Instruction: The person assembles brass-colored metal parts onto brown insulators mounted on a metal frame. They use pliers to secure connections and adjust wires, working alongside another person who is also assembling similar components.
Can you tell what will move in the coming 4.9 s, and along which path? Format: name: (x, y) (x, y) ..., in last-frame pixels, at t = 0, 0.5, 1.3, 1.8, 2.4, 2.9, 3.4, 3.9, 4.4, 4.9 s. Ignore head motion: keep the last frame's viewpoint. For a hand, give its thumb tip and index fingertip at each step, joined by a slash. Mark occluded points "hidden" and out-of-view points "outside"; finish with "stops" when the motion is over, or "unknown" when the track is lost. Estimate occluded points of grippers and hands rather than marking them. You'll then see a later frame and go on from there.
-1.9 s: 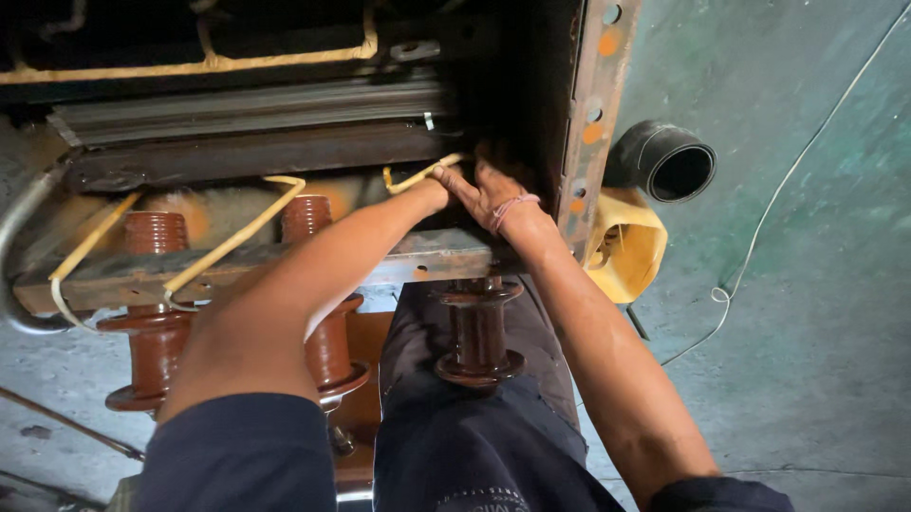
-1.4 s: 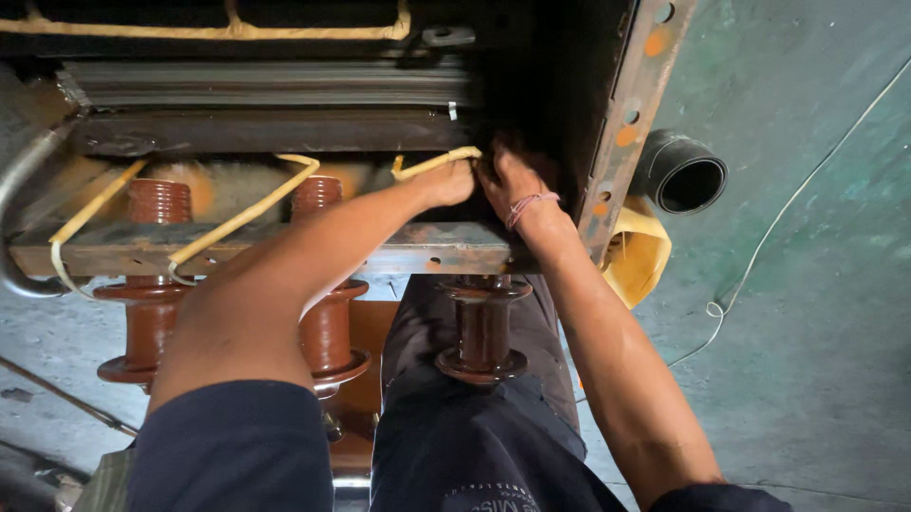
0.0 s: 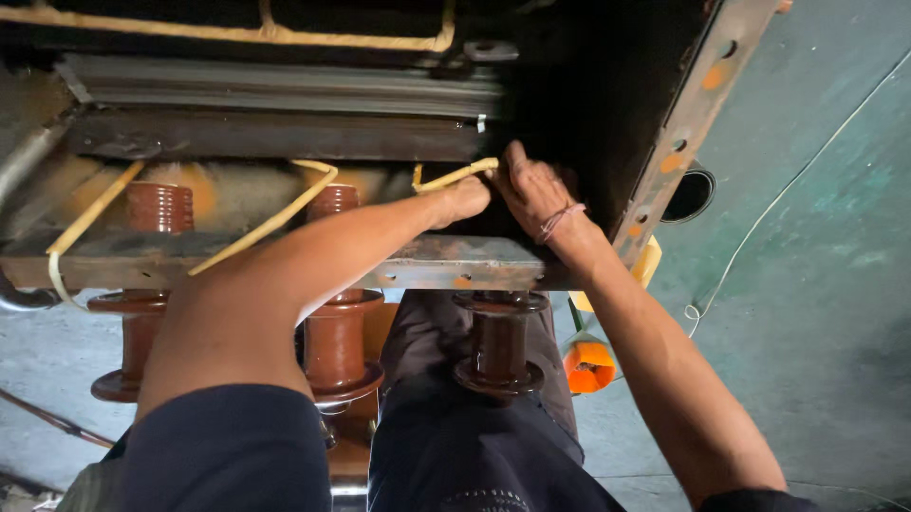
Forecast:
yellow sleeved lead wire: (455, 175) (455, 157) (470, 149) (470, 169) (504, 159) (505, 162) (505, 165) (499, 169) (493, 173) (460, 164)
left hand: (520, 187)/(523, 184) (499, 183)/(487, 180) (503, 190)/(500, 177) (505, 207)/(505, 186) (486, 177)/(504, 161) (498, 178)/(506, 173) (504, 152)/(500, 146) (520, 143)/(518, 142) (481, 147)/(468, 162) (495, 169)/(486, 178)
right hand: (483, 171)/(507, 162) (483, 148)/(490, 152) (503, 141)/(521, 138) (490, 160)/(512, 163) (499, 180)/(527, 168) (499, 183)/(487, 168) (478, 179)/(497, 180) (508, 184)/(529, 184) (599, 169)/(625, 165) (639, 141)/(678, 142)

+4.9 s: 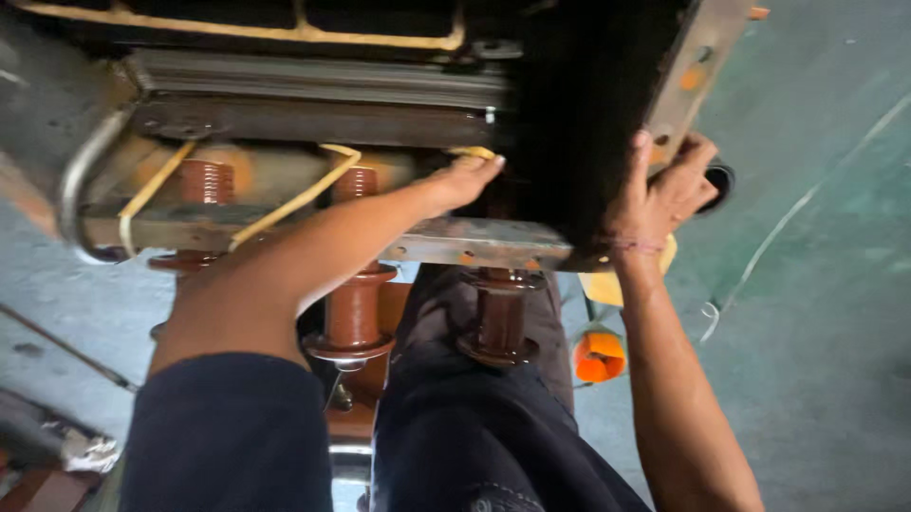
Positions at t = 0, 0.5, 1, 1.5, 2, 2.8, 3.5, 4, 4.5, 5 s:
left hand: (508, 158)/(500, 166) (535, 151)/(521, 155) (524, 147)/(514, 156) (507, 171)/(501, 164) (517, 167)/(506, 162) (506, 155)/(495, 158) (467, 162)/(469, 158) (486, 177)/(481, 184) (496, 168)/(489, 171) (509, 167)/(502, 159)
right hand: (641, 136)/(682, 138) (645, 140)/(680, 147) (646, 140)/(684, 148) (631, 151)/(665, 148) (630, 148)/(669, 146) (616, 148)/(654, 144) (622, 144)/(656, 145) (626, 145)/(654, 149) (630, 141)/(656, 149) (621, 147)/(651, 148)

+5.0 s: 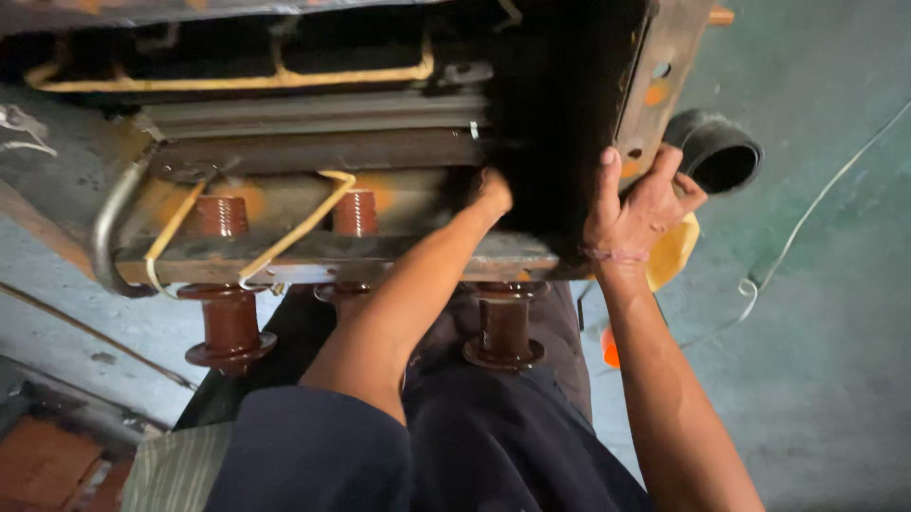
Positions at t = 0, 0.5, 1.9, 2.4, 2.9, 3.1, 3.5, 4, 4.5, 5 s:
yellow sleeved lead wire: hidden hidden hidden hidden hidden (473, 158) (495, 163) hidden hidden hidden

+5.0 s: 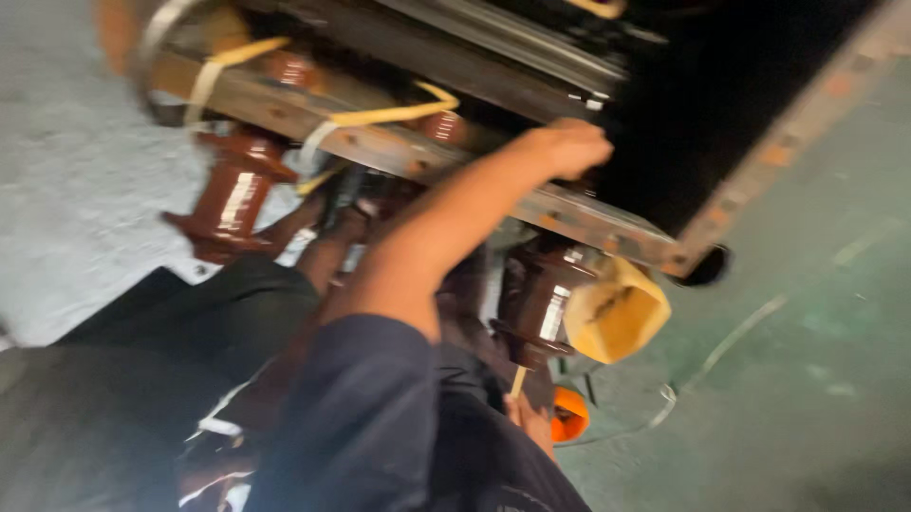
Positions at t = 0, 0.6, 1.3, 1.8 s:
left hand: (583, 170)/(591, 166) (572, 68)/(556, 75) (551, 71)/(555, 83) (535, 76)/(505, 100)
right hand: (505, 389)/(511, 382) (686, 428)/(686, 435) (885, 319)/(895, 334) outside

